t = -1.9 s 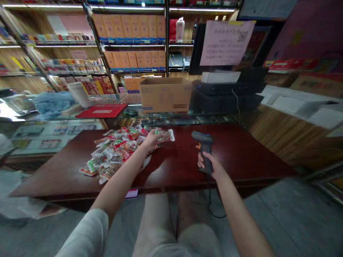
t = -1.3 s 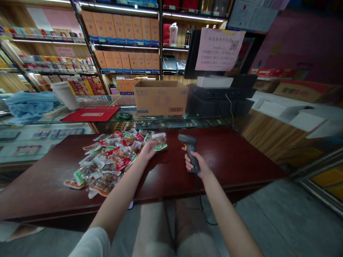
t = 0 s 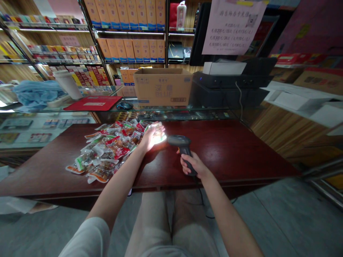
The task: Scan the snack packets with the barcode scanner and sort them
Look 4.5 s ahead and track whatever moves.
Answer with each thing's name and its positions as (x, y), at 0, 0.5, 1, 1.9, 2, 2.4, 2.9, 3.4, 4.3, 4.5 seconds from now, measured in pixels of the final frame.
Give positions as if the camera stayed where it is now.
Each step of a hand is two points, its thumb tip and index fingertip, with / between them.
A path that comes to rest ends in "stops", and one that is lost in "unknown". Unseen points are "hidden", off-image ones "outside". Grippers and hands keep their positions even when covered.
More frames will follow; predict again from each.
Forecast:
black barcode scanner: (184, 148) (198, 149) (233, 149) (197, 140) (191, 139) (189, 141) (190, 143) (189, 143) (186, 148) (185, 147)
green-edged snack packet: (159, 134) (170, 135) (206, 141) (215, 139) stops
purple-and-white snack packet: hidden hidden hidden hidden hidden (146, 145) (141, 147) hidden hidden (154, 134)
left hand: (156, 126)/(158, 123) (168, 127)/(170, 127) (208, 138)/(202, 132) (151, 145)/(146, 137) (150, 146)/(145, 137) (146, 149)/(144, 134) (143, 136)/(145, 132) unknown
right hand: (181, 155)/(178, 153) (195, 154)/(190, 149) (230, 153)/(223, 148) (195, 144)/(188, 139) (189, 144)/(182, 139) (187, 145)/(182, 142) (188, 147)/(183, 144) (188, 147)/(183, 144) (184, 151)/(179, 148) (183, 152)/(179, 149)

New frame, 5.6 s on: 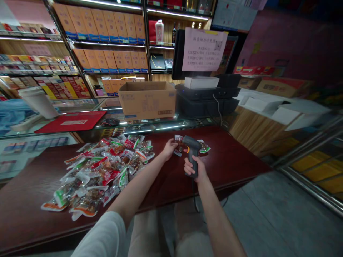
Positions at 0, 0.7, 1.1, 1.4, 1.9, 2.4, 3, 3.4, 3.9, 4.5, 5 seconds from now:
black barcode scanner: (193, 151) (185, 155) (182, 156) (179, 157) (175, 161) (178, 161) (177, 161) (176, 162) (178, 160) (207, 159) (208, 159)
purple-and-white snack packet: (178, 145) (186, 157) stops
clear packet of reddish-brown snack: hidden (143, 158) (139, 151) (144, 152) (140, 156) (144, 152) (145, 155) (145, 152) (149, 154) (184, 145) (189, 147)
left hand: (179, 143)/(176, 139) (146, 164)/(141, 154) (144, 147)/(138, 147) (135, 141)/(139, 148) (131, 144)/(143, 143) (140, 145)/(143, 146) (141, 146)/(144, 147) (140, 145)/(145, 143) (141, 143)/(146, 140) (181, 142)/(178, 138) (176, 149)/(173, 143)
right hand: (191, 156)/(185, 152) (183, 159)/(177, 154) (180, 160)/(174, 156) (178, 161)/(171, 158) (174, 167)/(167, 162) (178, 166)/(171, 162) (177, 166)/(170, 162) (176, 168)/(169, 165) (177, 166)/(172, 163) (205, 163)/(199, 158) (205, 164)/(204, 164)

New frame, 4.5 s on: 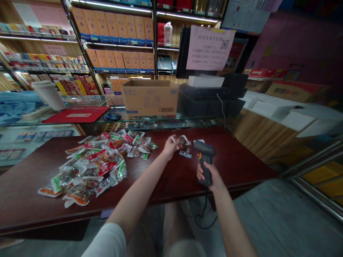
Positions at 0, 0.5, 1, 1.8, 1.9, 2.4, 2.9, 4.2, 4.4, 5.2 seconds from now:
black barcode scanner: (206, 158) (207, 158) (197, 158) (179, 158) (181, 158) (204, 157) (201, 157) (197, 159) (197, 159) (203, 156)
green-edged snack packet: (149, 145) (149, 145) (150, 141) (155, 145) (156, 144) (181, 143) (190, 141) (190, 141) (190, 141) hidden
green-edged snack packet: (139, 153) (139, 153) (139, 153) (139, 153) (139, 153) (139, 153) (139, 153) (170, 146) (171, 147) (182, 145)
left hand: (181, 139)/(178, 135) (174, 147)/(172, 140) (150, 150)/(147, 143) (152, 151)/(151, 142) (153, 152)/(152, 143) (181, 149)/(177, 140) (159, 152)/(156, 143) (171, 148)/(169, 144) (172, 149)/(170, 145) (171, 147)/(169, 139)
right hand: (203, 162)/(198, 156) (203, 162)/(202, 163) (193, 163)/(192, 159) (176, 163)/(175, 160) (176, 163)/(175, 160) (199, 159)/(196, 155) (197, 160)/(194, 157) (194, 163)/(191, 160) (194, 163)/(192, 160) (198, 159)/(196, 157)

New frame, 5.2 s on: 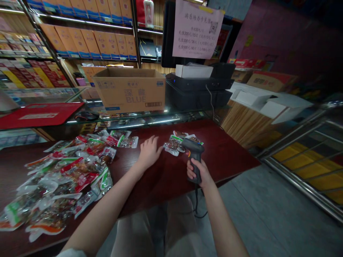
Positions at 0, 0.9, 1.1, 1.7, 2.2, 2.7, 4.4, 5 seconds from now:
black barcode scanner: (195, 155) (184, 156) (167, 158) (164, 163) (166, 162) (195, 153) (131, 147) (141, 141)
purple-and-white snack packet: hidden (124, 149) (130, 151) (131, 151) (134, 150) (171, 144) stops
pile of assorted snack packets: (65, 178) (65, 178) (65, 178) (65, 178) (65, 178) (65, 178) (87, 181) (102, 176)
left hand: (161, 147)/(158, 138) (119, 142)/(121, 140) (126, 146)/(127, 143) (131, 153)/(130, 144) (133, 151)/(130, 144) (168, 136)/(167, 138) (87, 150)/(85, 147) (100, 142)/(100, 139)
right hand: (190, 159)/(188, 156) (180, 162)/(178, 158) (164, 165)/(161, 160) (160, 170)/(158, 165) (163, 168)/(162, 161) (191, 156)/(190, 153) (120, 143)/(122, 143) (138, 143)/(138, 143)

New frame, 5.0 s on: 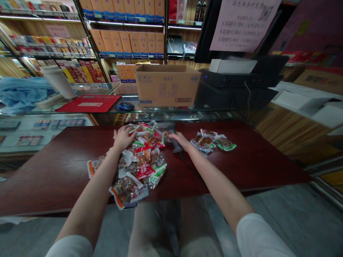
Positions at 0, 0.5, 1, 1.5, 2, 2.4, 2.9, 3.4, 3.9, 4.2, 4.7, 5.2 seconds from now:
black barcode scanner: (171, 134) (196, 136) (209, 131) (215, 135) (212, 141) (208, 142) (212, 139) (226, 135) (218, 138) (216, 139) (206, 142) (207, 143)
orange-edged snack packet: hidden hidden hidden hidden (182, 129) (180, 130) (184, 131) (215, 134) (203, 138) stops
green-edged clear snack packet: hidden (172, 140) (172, 140) (172, 140) (172, 140) (172, 140) (172, 140) (172, 140) (174, 140) (174, 133) (175, 128) (178, 130)
pile of assorted snack packets: (134, 161) (134, 155) (135, 153) (131, 155) stops
left hand: (135, 130)/(134, 128) (137, 202)/(144, 177) (146, 168)/(142, 164) unknown
right hand: (169, 135)/(167, 135) (195, 138)/(188, 138) (208, 132)/(203, 132) (213, 137)/(207, 136) (211, 145)/(203, 142) (205, 147)/(199, 143) (209, 144)/(204, 141) (223, 139)/(218, 136) (216, 141)/(211, 141) (214, 142)/(208, 140) (204, 148)/(199, 145) (205, 148)/(201, 145)

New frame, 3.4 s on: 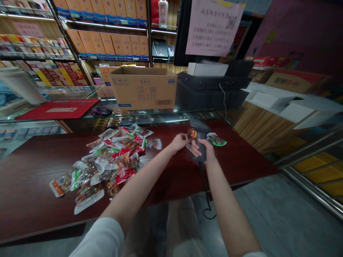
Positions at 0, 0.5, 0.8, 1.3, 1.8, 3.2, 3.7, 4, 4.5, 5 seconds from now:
black barcode scanner: (200, 136) (193, 139) (191, 140) (182, 144) (183, 145) (193, 139) (190, 140) (189, 140) (186, 143) (184, 144)
orange-edged snack packet: (190, 136) (180, 140) stops
green-edged clear snack packet: (153, 143) (154, 144) (154, 136) (151, 132) (154, 134) (202, 142) stops
white-edged clear snack packet: hidden hidden hidden hidden hidden (147, 133) (153, 134) (155, 134) (155, 137) (153, 128)
left hand: (192, 141)/(190, 138) (149, 147)/(150, 141) (153, 143)/(148, 138) (151, 132)/(147, 132) (153, 134)/(150, 133) (149, 136)/(145, 131) (151, 135)/(144, 130) (153, 138)/(149, 130) (150, 136)/(151, 134) (150, 132)/(148, 132)
right hand: (198, 140)/(193, 137) (191, 143)/(188, 142) (189, 144)/(185, 142) (180, 150)/(176, 147) (181, 150)/(178, 147) (191, 142)/(187, 141) (189, 143)/(185, 142) (188, 144)/(186, 143) (184, 146)/(183, 146) (182, 147)/(178, 145)

